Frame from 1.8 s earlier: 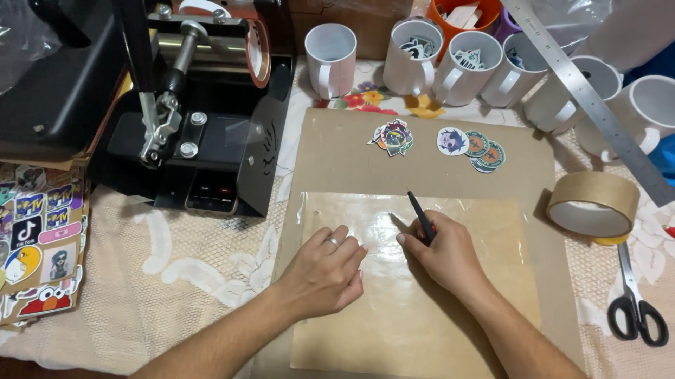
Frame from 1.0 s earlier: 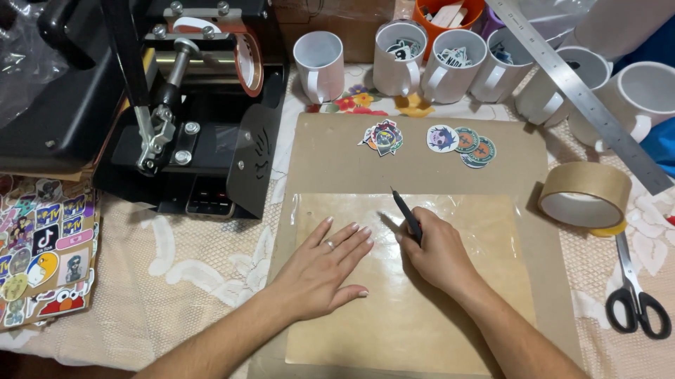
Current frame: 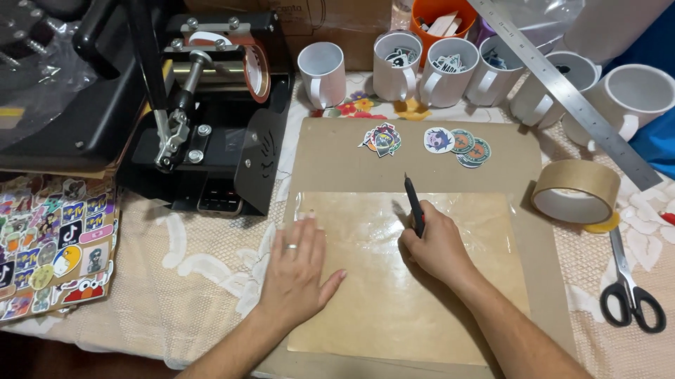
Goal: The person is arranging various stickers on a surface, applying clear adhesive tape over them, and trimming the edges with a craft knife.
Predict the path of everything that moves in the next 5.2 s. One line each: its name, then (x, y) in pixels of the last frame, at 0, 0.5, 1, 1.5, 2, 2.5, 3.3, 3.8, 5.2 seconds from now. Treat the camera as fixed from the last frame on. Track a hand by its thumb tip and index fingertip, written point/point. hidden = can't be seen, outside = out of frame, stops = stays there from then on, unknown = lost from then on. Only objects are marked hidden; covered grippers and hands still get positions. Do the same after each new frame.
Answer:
black craft knife: (416, 206) (486, 199) (471, 194) (446, 193) (406, 258) (401, 258) (420, 215) (406, 207) (505, 224)
left hand: (347, 273)/(327, 232) (443, 270)/(424, 201) (359, 249)/(327, 200) (368, 272)/(363, 233) (382, 281)/(374, 238) (381, 281)/(374, 240) (380, 279)/(368, 240) (384, 286)/(374, 237) (325, 280)/(306, 225)
right hand: (413, 233)/(414, 231) (457, 207)/(470, 202) (445, 205)/(458, 194) (424, 202)/(431, 193) (418, 277)/(410, 250) (414, 280)/(406, 249) (408, 239)/(427, 214) (388, 235)/(410, 205) (486, 239)/(503, 222)

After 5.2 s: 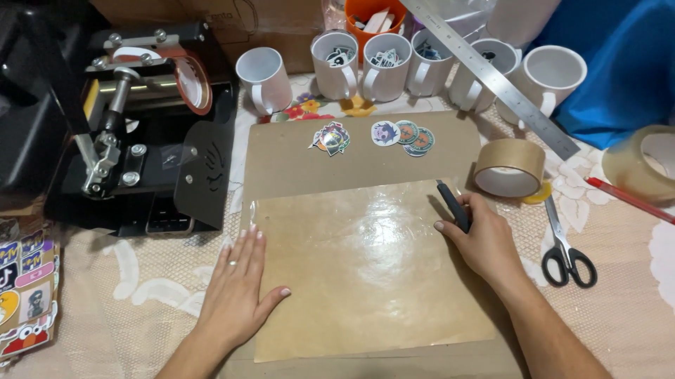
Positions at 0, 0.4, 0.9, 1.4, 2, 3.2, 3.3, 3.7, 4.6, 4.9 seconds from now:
black craft knife: (455, 207) (512, 227) (471, 232) (468, 228) (551, 157) (471, 228) (468, 224) (442, 223) (426, 215) (426, 216)
brown packing tape roll: (508, 168) (508, 168) (508, 168) (508, 168) (508, 168) (414, 250) (418, 251) (418, 269) (401, 253) (398, 253)
left hand: (290, 286)/(263, 234) (280, 285)/(246, 266) (274, 285)/(269, 255) (274, 284)/(269, 256) (254, 291)/(243, 262) (348, 280)/(362, 248) (351, 285)/(356, 247) (362, 283)/(363, 260) (359, 281)/(359, 266) (366, 284)/(357, 262)
right hand: (438, 224)/(453, 206) (496, 234)/(508, 221) (480, 252)/(466, 214) (480, 244)/(467, 208) (518, 180)/(536, 143) (445, 272)/(447, 229) (441, 275)/(444, 230) (441, 303)/(421, 241) (439, 266)/(397, 246) (437, 266)/(400, 245)

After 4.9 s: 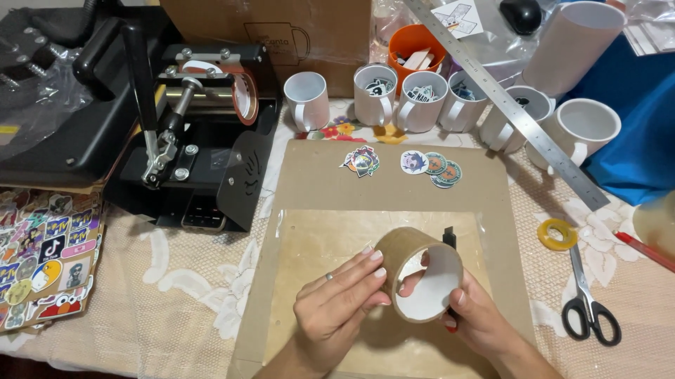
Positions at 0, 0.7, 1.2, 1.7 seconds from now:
black craft knife: (449, 241) (461, 288) (460, 336) (449, 347)
brown packing tape roll: (418, 274) (409, 283) (401, 277) (400, 281)
left hand: (387, 296)/(382, 273) (376, 287)/(375, 251) (373, 306)/(364, 277) (375, 310)/(362, 273)
right hand: (456, 291)/(420, 267) (425, 313)/(437, 285) (422, 314)/(411, 314) (418, 318)/(405, 317)

